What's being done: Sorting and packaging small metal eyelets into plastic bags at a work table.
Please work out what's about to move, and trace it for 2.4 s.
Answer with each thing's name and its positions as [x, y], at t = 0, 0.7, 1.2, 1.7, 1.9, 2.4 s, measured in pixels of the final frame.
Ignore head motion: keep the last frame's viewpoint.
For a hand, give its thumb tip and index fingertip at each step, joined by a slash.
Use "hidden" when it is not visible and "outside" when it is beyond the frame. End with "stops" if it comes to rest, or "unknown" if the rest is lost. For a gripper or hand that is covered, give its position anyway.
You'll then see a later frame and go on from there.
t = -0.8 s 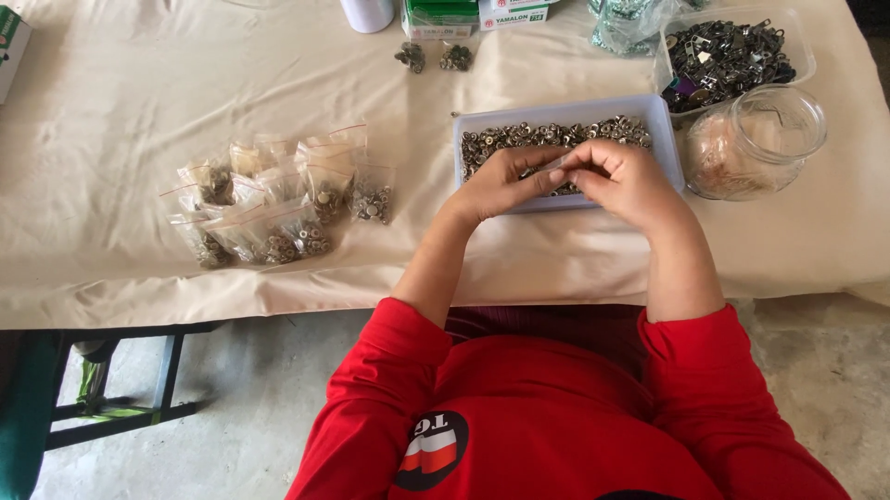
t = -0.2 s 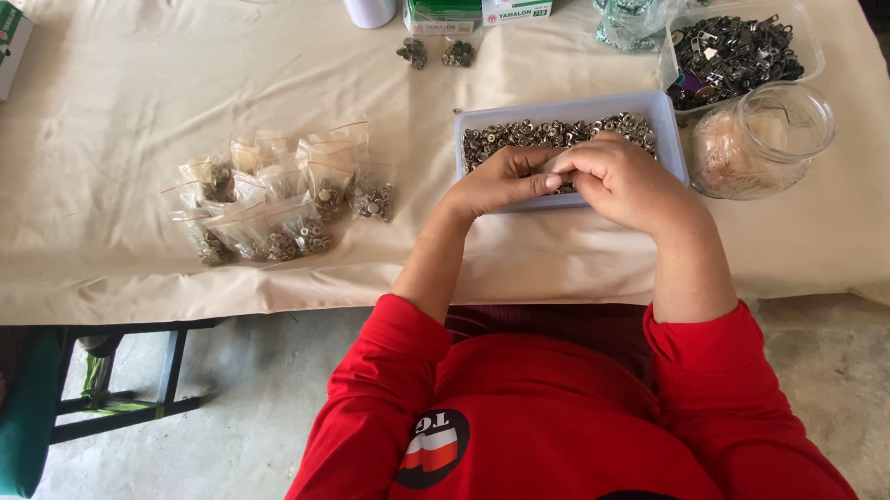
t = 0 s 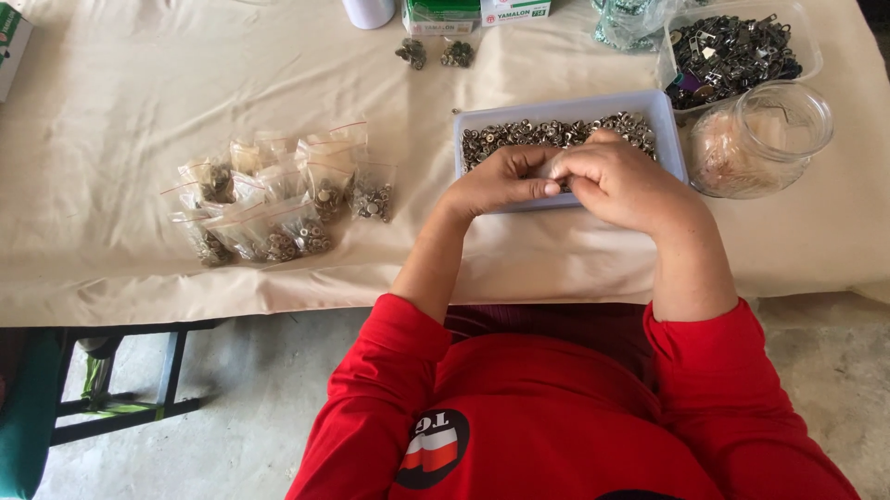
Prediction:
small clear plastic zip bag: [551, 168] [534, 127] [531, 128] [543, 135] stops
pinch of small metal eyelets: hidden hidden [578, 125] [575, 105] [570, 109] [571, 112]
left hand: [559, 191]/[572, 162] [551, 144]/[537, 110] [545, 147]/[530, 115] [548, 159]/[538, 120] stops
right hand: [572, 174]/[554, 180] [556, 171]/[551, 157] [579, 132]/[577, 117] [570, 111]/[574, 99] [563, 115]/[566, 104] [566, 117]/[567, 109]

